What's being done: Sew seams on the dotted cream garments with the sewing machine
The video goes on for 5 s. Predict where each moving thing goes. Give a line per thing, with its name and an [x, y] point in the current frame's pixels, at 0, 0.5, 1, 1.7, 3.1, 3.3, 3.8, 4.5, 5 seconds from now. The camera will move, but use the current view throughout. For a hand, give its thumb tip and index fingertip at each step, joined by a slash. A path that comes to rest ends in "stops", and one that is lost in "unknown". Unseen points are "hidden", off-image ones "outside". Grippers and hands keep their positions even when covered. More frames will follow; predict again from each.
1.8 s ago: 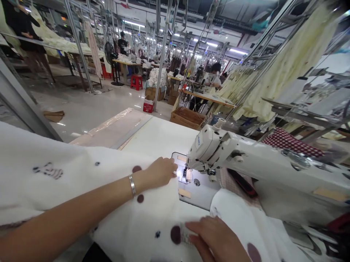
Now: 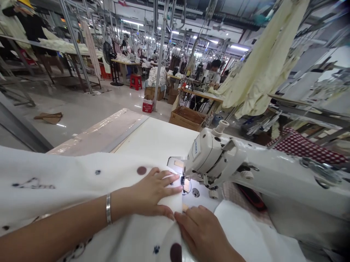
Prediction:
cream dotted fleece garment: [98, 180] [110, 177] [109, 182] [111, 179] [114, 167] [108, 170] [112, 162] [108, 163] [40, 196]
left hand: [175, 218]/[183, 189] [178, 212]/[179, 198] [174, 213]/[176, 213] [173, 208]/[177, 205] [178, 186]/[174, 185] [178, 186]/[174, 185] [181, 169]/[185, 157] [166, 188]/[174, 179] [138, 216]/[143, 223]
right hand: [184, 218]/[176, 216] [185, 216]/[178, 213] [183, 239]/[174, 229] [176, 246]/[175, 228] [182, 211]/[175, 204] [182, 212]/[175, 204] [186, 209]/[180, 202] [178, 213]/[173, 206] outside/[152, 232]

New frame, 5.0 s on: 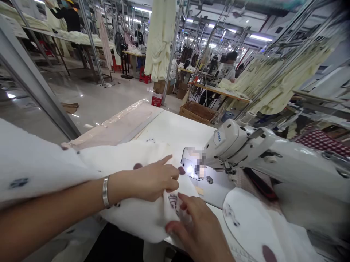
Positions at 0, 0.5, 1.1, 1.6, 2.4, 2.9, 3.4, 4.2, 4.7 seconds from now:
cream dotted fleece garment: [93, 164] [104, 192] [127, 180] [138, 170] [132, 155] [133, 154] [133, 153] [132, 153] [130, 156]
left hand: [163, 189]/[169, 195] [133, 161]/[133, 154] [159, 164]/[156, 161] [184, 159]/[182, 155] [194, 184]/[198, 180] [187, 178]/[186, 183] [188, 165]/[183, 169] [188, 181]/[187, 178] [186, 196]/[186, 194]
right hand: [171, 220]/[177, 202] [170, 213]/[161, 201] [176, 192]/[176, 200] [179, 194]/[178, 190] [198, 182]/[198, 188] [206, 194]/[200, 194] [185, 191]/[183, 178] [196, 178]/[192, 178] [200, 206]/[194, 202]

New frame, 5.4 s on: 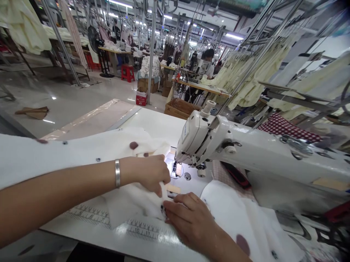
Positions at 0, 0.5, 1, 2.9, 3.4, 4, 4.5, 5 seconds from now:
cream dotted fleece garment: [96, 151] [97, 149] [95, 160] [106, 156] stops
left hand: [160, 194]/[158, 187] [167, 188]/[170, 183] [166, 166]/[169, 162] unknown
right hand: [170, 215]/[166, 215] [169, 214]/[166, 212] [168, 208]/[166, 206] [175, 186]/[169, 182] [176, 185]/[169, 182] [179, 178]/[176, 170] [173, 180]/[171, 179] [174, 185]/[171, 185]

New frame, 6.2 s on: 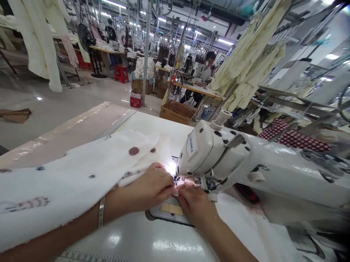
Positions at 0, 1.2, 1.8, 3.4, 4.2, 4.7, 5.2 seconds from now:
cream dotted fleece garment: [91, 176] [91, 174] [75, 180] outside [83, 161] [77, 166] [87, 157]
left hand: [177, 189]/[172, 192] [170, 187]/[171, 188] [163, 201]/[169, 191] [146, 159]/[153, 160] [158, 229]/[169, 205] [162, 237]/[156, 247] [172, 175]/[174, 165]
right hand: [177, 193]/[174, 188] [179, 198]/[175, 194] [178, 204]/[171, 200] unknown

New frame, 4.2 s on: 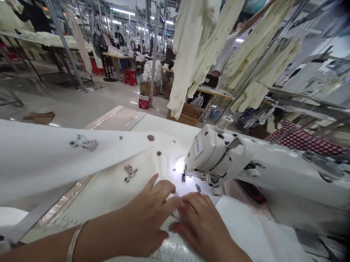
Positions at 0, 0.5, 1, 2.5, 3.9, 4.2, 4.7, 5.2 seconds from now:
cream dotted fleece garment: [109, 156] [105, 160] [111, 153] [106, 163] [113, 158] stops
left hand: [169, 215]/[179, 196] [173, 221]/[168, 229] [181, 172]/[183, 163] [166, 225]/[176, 199] [178, 189]/[182, 176] [180, 185]/[179, 188] [172, 192]/[180, 185] [180, 195]/[178, 193]
right hand: [177, 219]/[177, 202] [164, 253]/[173, 232] [176, 223]/[175, 204] unknown

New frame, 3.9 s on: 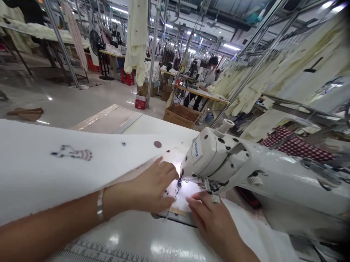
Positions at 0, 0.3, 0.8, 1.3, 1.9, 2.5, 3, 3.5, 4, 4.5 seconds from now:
left hand: [173, 194]/[178, 181] [176, 190]/[174, 193] [167, 198]/[176, 190] [175, 202]/[174, 198] [174, 194]/[178, 187] [177, 196]/[180, 179] [179, 198]/[181, 177] [179, 195]/[175, 197] [177, 194]/[172, 199] [178, 194]/[173, 199]
right hand: [194, 202]/[188, 196] [177, 215]/[172, 202] [182, 201]/[176, 197] [183, 209]/[175, 204] [184, 208]/[176, 202] [185, 204]/[179, 204] [186, 204]/[178, 206] [184, 205]/[179, 208] [184, 206]/[177, 207] [186, 203]/[180, 201]

